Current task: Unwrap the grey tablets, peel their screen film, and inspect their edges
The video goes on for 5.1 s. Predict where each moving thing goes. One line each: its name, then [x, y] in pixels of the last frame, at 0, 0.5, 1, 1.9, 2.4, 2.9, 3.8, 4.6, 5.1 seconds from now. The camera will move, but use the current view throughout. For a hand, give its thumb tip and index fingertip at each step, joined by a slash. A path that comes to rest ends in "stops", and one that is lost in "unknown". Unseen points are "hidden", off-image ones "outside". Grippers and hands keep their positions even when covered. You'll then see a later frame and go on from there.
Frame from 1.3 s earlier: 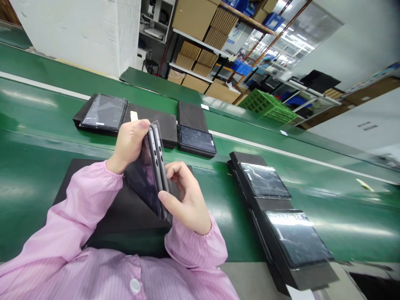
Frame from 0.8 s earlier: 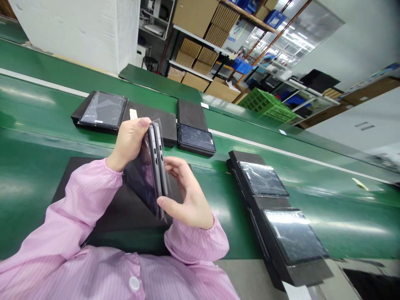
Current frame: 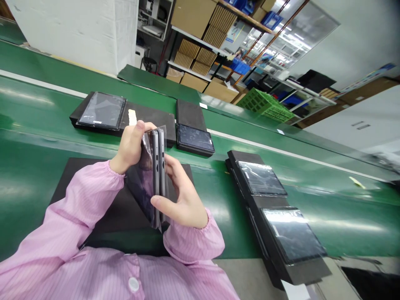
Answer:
pair of plastic-wrapped grey tablets: [149, 178] [158, 159] [152, 143] [162, 152] [162, 154] [159, 155] [166, 153] [171, 177] [177, 180]
left hand: [138, 116]/[159, 141] [156, 120]/[147, 140] [140, 104]/[130, 126] [148, 119]/[135, 137] [145, 120]/[128, 136] [153, 125]/[133, 139] [167, 129]/[142, 140] [176, 155]/[168, 125] [190, 180]/[181, 146]
right hand: [147, 198]/[156, 154] [180, 161]/[168, 158] [171, 150]/[175, 135] [185, 150]/[207, 134] [180, 155]/[198, 137] [184, 153]/[183, 145] [186, 156]/[184, 145] [174, 174]/[169, 178] [183, 189]/[176, 191]

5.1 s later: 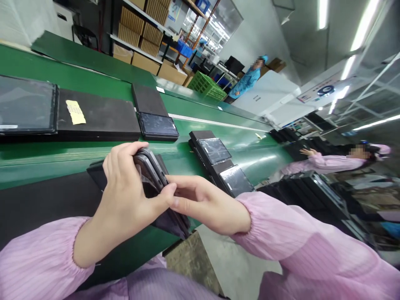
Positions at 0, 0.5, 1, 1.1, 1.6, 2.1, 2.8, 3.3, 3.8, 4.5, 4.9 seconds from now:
pair of plastic-wrapped grey tablets: [153, 187] [147, 179] [145, 170] [145, 170] [153, 175] [151, 176] [148, 172] [152, 170] [153, 170] [153, 179] [129, 198]
left hand: [167, 180]/[148, 144] [141, 148]/[130, 118] [138, 143]/[128, 117] [143, 147]/[127, 120] [139, 150]/[132, 124] [144, 154]/[125, 137] [142, 143]/[119, 129] [145, 144]/[121, 126] [140, 144]/[124, 125] [155, 159]/[145, 128] outside
right hand: [163, 199]/[155, 202] [160, 164]/[142, 163] [162, 161]/[141, 161] [160, 165]/[139, 164] [161, 171]/[135, 168] [162, 175]/[138, 174] [157, 158]/[141, 164] [159, 160]/[144, 164] [161, 160]/[139, 163] [154, 189]/[150, 171] [166, 186]/[159, 185]

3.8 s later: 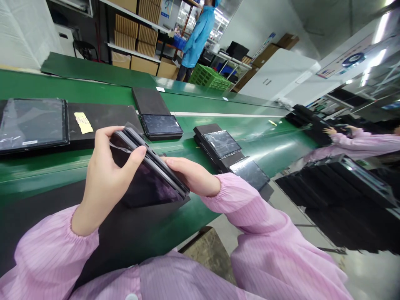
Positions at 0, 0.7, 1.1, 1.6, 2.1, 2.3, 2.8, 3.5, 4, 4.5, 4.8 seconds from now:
pair of plastic-wrapped grey tablets: [146, 169] [150, 178] [137, 199] [129, 202] [124, 221] stops
grey tablet: [33, 123] [33, 123] [33, 123] [31, 125] [54, 121] [29, 143] [27, 260] [65, 232] [62, 233] [67, 227] [63, 221]
clear plastic tablet sleeve: [33, 123] [33, 123] [33, 123] [31, 125] [54, 121] [29, 143] [27, 260] [65, 232] [62, 233] [67, 227] [63, 221]
left hand: [141, 147]/[124, 131] [155, 159]/[143, 131] outside/[4, 131] [12, 144]/[10, 146] [43, 135]/[48, 129] [78, 185]/[101, 207] outside [18, 179]/[40, 179] [4, 188]/[39, 183] [30, 180]/[48, 183] [20, 174]/[41, 180]
right hand: [161, 160]/[142, 165] [158, 188]/[154, 171] [173, 185]/[167, 184] [165, 179]/[174, 182] [49, 103]/[51, 113] [31, 107]/[40, 107] outside [55, 249]/[27, 248] [26, 256]/[26, 256] [37, 246]/[49, 254] [54, 235]/[28, 246]

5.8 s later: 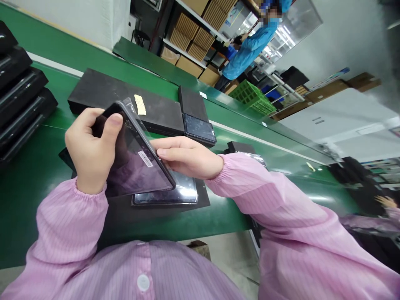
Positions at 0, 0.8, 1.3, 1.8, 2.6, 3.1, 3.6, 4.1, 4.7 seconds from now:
left hand: [115, 112]/[115, 121] [124, 117]/[122, 126] [109, 107]/[109, 124] [109, 108]/[110, 122] [105, 109]/[104, 124] [112, 114]/[110, 124] [118, 117]/[115, 125] [112, 117]/[112, 123] [114, 119]/[111, 125]
right hand: [153, 154]/[132, 153] [157, 165]/[133, 156] [155, 163]/[130, 154] [152, 162]/[128, 154] [163, 152]/[152, 151] [161, 162]/[155, 159] [164, 163]/[164, 165] [163, 158]/[165, 164] [165, 157]/[168, 164]

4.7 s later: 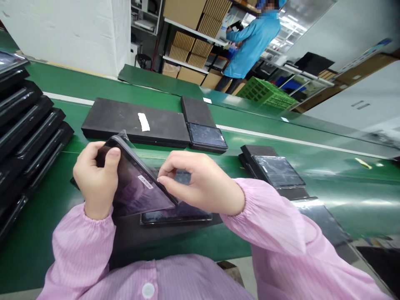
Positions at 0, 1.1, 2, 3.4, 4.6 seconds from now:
grey tablet: [134, 181] [111, 175] [113, 176] [126, 195] [134, 202]
clear plastic tablet sleeve: [134, 181] [111, 175] [113, 176] [126, 195] [134, 202]
left hand: [113, 147]/[113, 150] [74, 140]/[76, 163] [83, 137]/[83, 156] [108, 145]/[105, 164] [127, 154]/[124, 163]
right hand: [161, 177]/[163, 185] [148, 125]/[149, 126] [145, 122]/[147, 121] [139, 203]/[133, 186] [142, 191]/[140, 182]

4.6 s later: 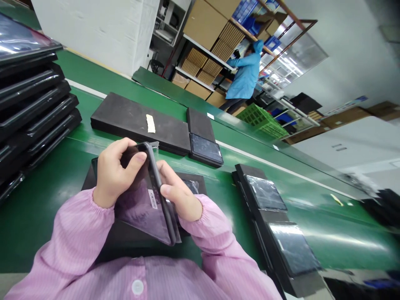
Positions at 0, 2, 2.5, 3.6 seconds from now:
grey tablet: [144, 197] [186, 124] [189, 114] [187, 183]
clear plastic tablet sleeve: [144, 197] [186, 124] [189, 114] hidden
left hand: [143, 150]/[136, 158] [124, 187]/[124, 175] [127, 186]/[127, 178] unknown
right hand: [157, 187]/[150, 179] [176, 125]/[177, 121] [188, 125]/[185, 120] [150, 271]/[143, 281]

